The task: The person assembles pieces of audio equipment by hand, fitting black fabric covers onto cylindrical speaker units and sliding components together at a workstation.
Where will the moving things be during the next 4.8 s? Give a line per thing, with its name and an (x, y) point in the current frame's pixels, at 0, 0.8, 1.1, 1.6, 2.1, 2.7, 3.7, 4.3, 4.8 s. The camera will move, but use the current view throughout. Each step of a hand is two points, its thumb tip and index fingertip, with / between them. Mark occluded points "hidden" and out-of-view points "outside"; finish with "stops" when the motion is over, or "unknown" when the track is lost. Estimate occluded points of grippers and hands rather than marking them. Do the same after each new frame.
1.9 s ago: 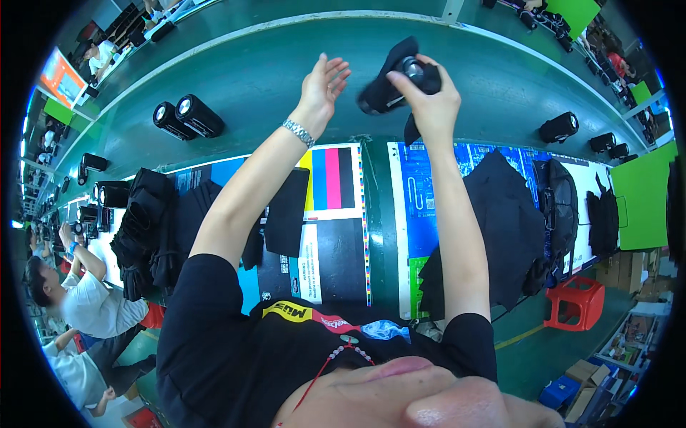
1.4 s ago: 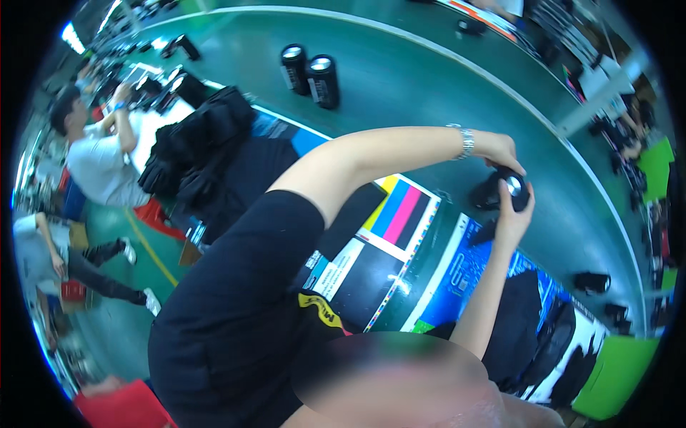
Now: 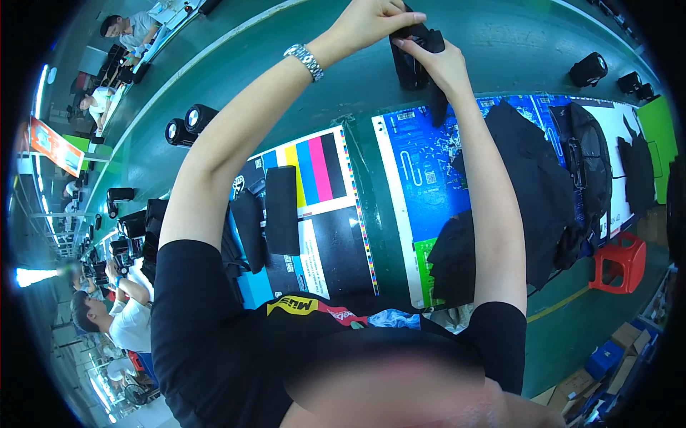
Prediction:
black cylindrical speaker: (412, 60) (445, 57) (458, 55) (403, 74) stops
black fabric cover: (419, 43) (446, 73) (459, 71) (472, 67) (499, 60) stops
black fabric cover: (436, 103) (470, 36) (458, 55) (423, 105) (299, 171) (266, 174) (300, 110) (362, 54) (386, 54)
black fabric cover: hidden hidden hidden (418, 121) (302, 187) (333, 172) (329, 127) (395, 84) (427, 87)
left hand: (423, 20)/(404, 25) (404, 21)/(441, 34) (421, 30)/(443, 45) (353, 82)/(368, 82) (279, 161)/(286, 155) (244, 160)/(245, 153) (278, 111)/(276, 99) (332, 52)/(339, 56) (352, 28)/(360, 48)
right hand: (402, 45)/(416, 44) (455, 24)/(449, 28) (476, 43)/(473, 48) (448, 34)/(424, 54) (298, 146)/(296, 140) (326, 133)/(328, 130) (303, 84)/(303, 78) (372, 33)/(373, 37) (403, 43)/(407, 47)

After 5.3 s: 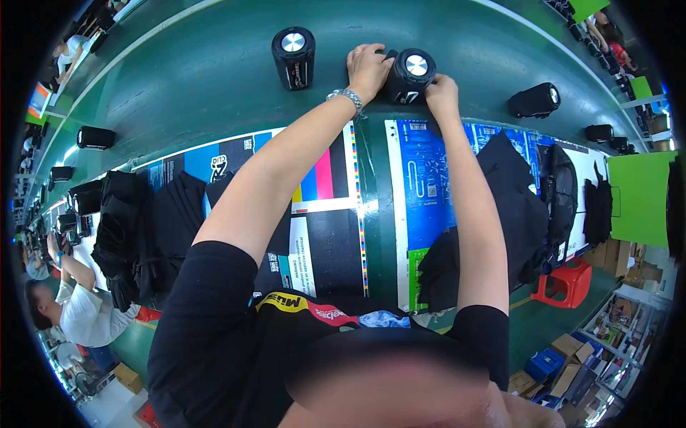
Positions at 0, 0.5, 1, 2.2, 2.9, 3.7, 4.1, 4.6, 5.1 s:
black cylindrical speaker: (411, 76) (426, 67) (493, 123) (479, 88) (484, 82) (555, 112) stops
black fabric cover: (404, 88) (407, 75) (435, 89) (468, 70) (472, 90) (549, 115) stops
black fabric cover: (424, 110) (419, 123) (448, 130) (458, 112) (474, 108) (497, 102) (385, 150) (365, 143) (410, 182)
left hand: (389, 57)/(384, 56) (365, 18)/(407, 29) (401, 32)/(401, 32) (477, 49)/(458, 44) (456, 33)/(480, 55) (425, 79)/(433, 79) (393, 138)/(396, 139) (357, 112)/(350, 109) (404, 166)/(408, 159)
right hand: (423, 78)/(424, 78) (436, 66)/(421, 76) (445, 79)/(461, 64) (445, 57)/(455, 54) (490, 45)/(476, 44) (535, 77)/(510, 58) (428, 100)/(400, 67) (401, 146)/(384, 134) (427, 165)/(408, 148)

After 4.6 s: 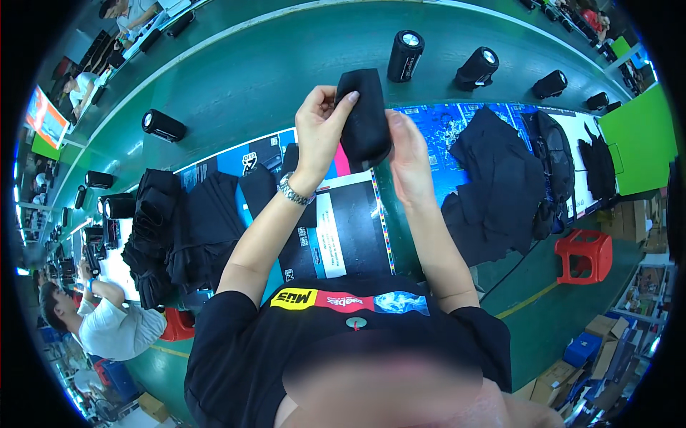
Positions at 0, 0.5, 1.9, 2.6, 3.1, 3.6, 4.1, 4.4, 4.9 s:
black cylindrical speaker: (405, 56) (405, 56) (405, 56) (405, 56) (405, 56) (403, 68) (415, 66) (377, 48) (376, 59)
black fabric cover: (363, 118) (409, 142) (442, 117) (438, 42) (373, 72) (404, 80) (413, 81) (377, 51) (379, 55)
left hand: (353, 95)/(348, 95) (394, 125)/(396, 120) (420, 100)/(433, 104) (420, 33)/(423, 33) (359, 71)/(364, 78) (397, 51)/(403, 60) (393, 41)/(409, 56) (332, 44)/(357, 33) (378, 34)/(378, 33)
right hand: (390, 113)/(377, 109) (415, 127)/(398, 117) (467, 106)/(457, 98) (456, 36)/(453, 35) (386, 58)/(392, 63) (423, 70)/(420, 71) (425, 76)/(425, 78) (409, 52)/(395, 57) (369, 65)/(385, 42)

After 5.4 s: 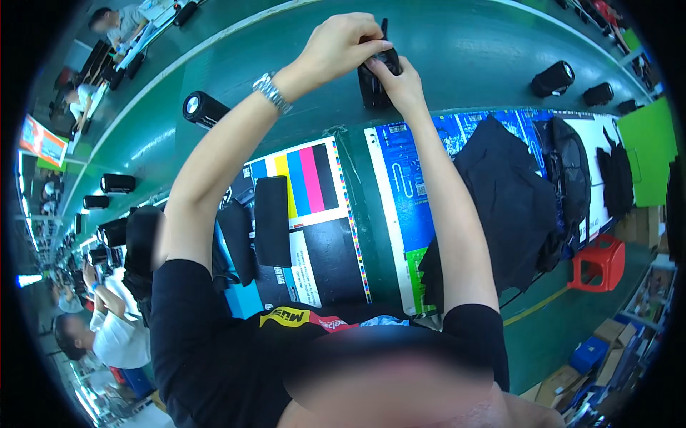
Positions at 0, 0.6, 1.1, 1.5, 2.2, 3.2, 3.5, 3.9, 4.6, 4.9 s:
black cylindrical speaker: (377, 81) (387, 70) (394, 69) (406, 92) stops
black cylindrical speaker: (204, 109) (204, 109) (204, 109) (204, 109) (204, 109) (204, 109) (204, 109) (256, 98) (288, 79) (232, 103)
black fabric cover: (384, 64) (389, 55) (396, 80) (404, 98) stops
black fabric cover: (272, 221) (272, 221) (272, 221) (272, 221) (260, 233) (267, 65) (291, 75) (303, 87) (319, 84) (302, 81)
left hand: (382, 43)/(367, 39) (352, 18)/(386, 27) (378, 51)/(388, 58) (231, 120)/(239, 108) (257, 205)/(257, 195) (253, 57)/(256, 59) (275, 65)/(282, 74) (292, 54)/(301, 58) (300, 56)/(300, 55) (307, 68)/(286, 42)
right hand: (363, 63)/(381, 63) (436, 22)/(401, 32) (431, 47)/(417, 44) (495, 59)/(481, 60) (280, 205)/(275, 196) (289, 39)/(290, 40) (306, 54)/(310, 59) (318, 57)/(318, 63) (340, 68)/(337, 66) (338, 63)/(348, 70)

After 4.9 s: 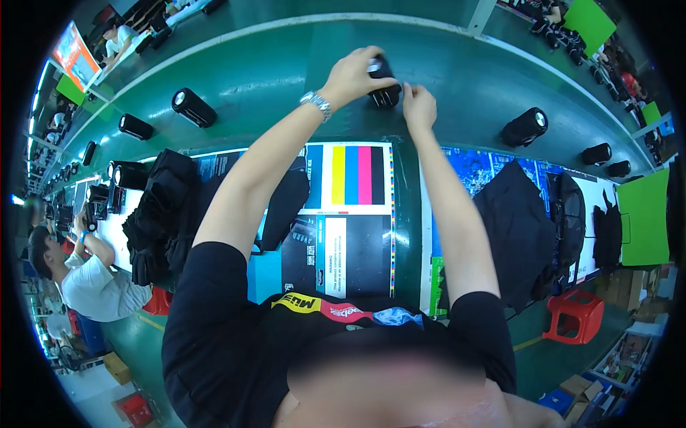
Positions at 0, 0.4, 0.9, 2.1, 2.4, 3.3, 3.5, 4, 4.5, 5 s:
black cylindrical speaker: (382, 81) (362, 110) (342, 90) (406, 95) (413, 97) (413, 103) (407, 103) (448, 113) stops
black fabric cover: (384, 89) (365, 106) (350, 86) (397, 81) (412, 84) (412, 114) (405, 112) (446, 117) stops
black fabric cover: (287, 203) (287, 203) (287, 203) (287, 203) (287, 203) hidden hidden (305, 188) (300, 189) (320, 139)
left hand: (391, 80)/(378, 52) (323, 88)/(327, 87) (358, 63)/(355, 58) (381, 66)/(377, 64) (392, 73)/(392, 69) (388, 71)/(412, 86) (386, 72)/(398, 83) (306, 178)/(295, 178) (308, 177)/(305, 161) (303, 119)/(315, 121)
right hand: (407, 85)/(412, 93) (358, 99)/(367, 85) (353, 103)/(358, 69) (381, 96)/(384, 87) (385, 86)/(391, 83) (424, 79)/(410, 83) (428, 79)/(417, 81) (372, 145)/(377, 142) (328, 165)/(323, 157) (342, 105)/(338, 101)

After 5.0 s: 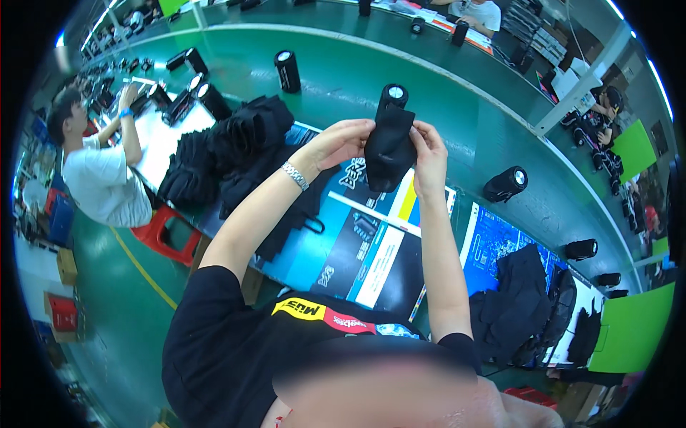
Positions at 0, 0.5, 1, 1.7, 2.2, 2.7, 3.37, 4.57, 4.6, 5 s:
black cylindrical speaker: (392, 100) (392, 100) (392, 100) (408, 107) (413, 111) (421, 109) (446, 125) (446, 141) (456, 145) (455, 132)
black fabric cover: (390, 148) (392, 120) (405, 105) (403, 127) (418, 135) (424, 104) (438, 116) (441, 146) (451, 150) (449, 137)
left hand: (371, 123)/(381, 130) (377, 109)/(386, 106) (391, 92)/(394, 94) (399, 116)/(399, 117) (399, 86)/(417, 106) (382, 85)/(392, 91) (446, 101)/(438, 101) (430, 101)/(434, 110) (428, 105)/(430, 111) (283, 177)/(266, 172)
right hand: (411, 128)/(409, 122) (408, 111)/(409, 106) (424, 100)/(420, 98) (424, 130)/(424, 131) (430, 133)/(428, 132) (417, 119)/(446, 103) (425, 117)/(440, 116) (473, 127)/(463, 124) (481, 131)/(471, 129) (412, 128)/(410, 128)

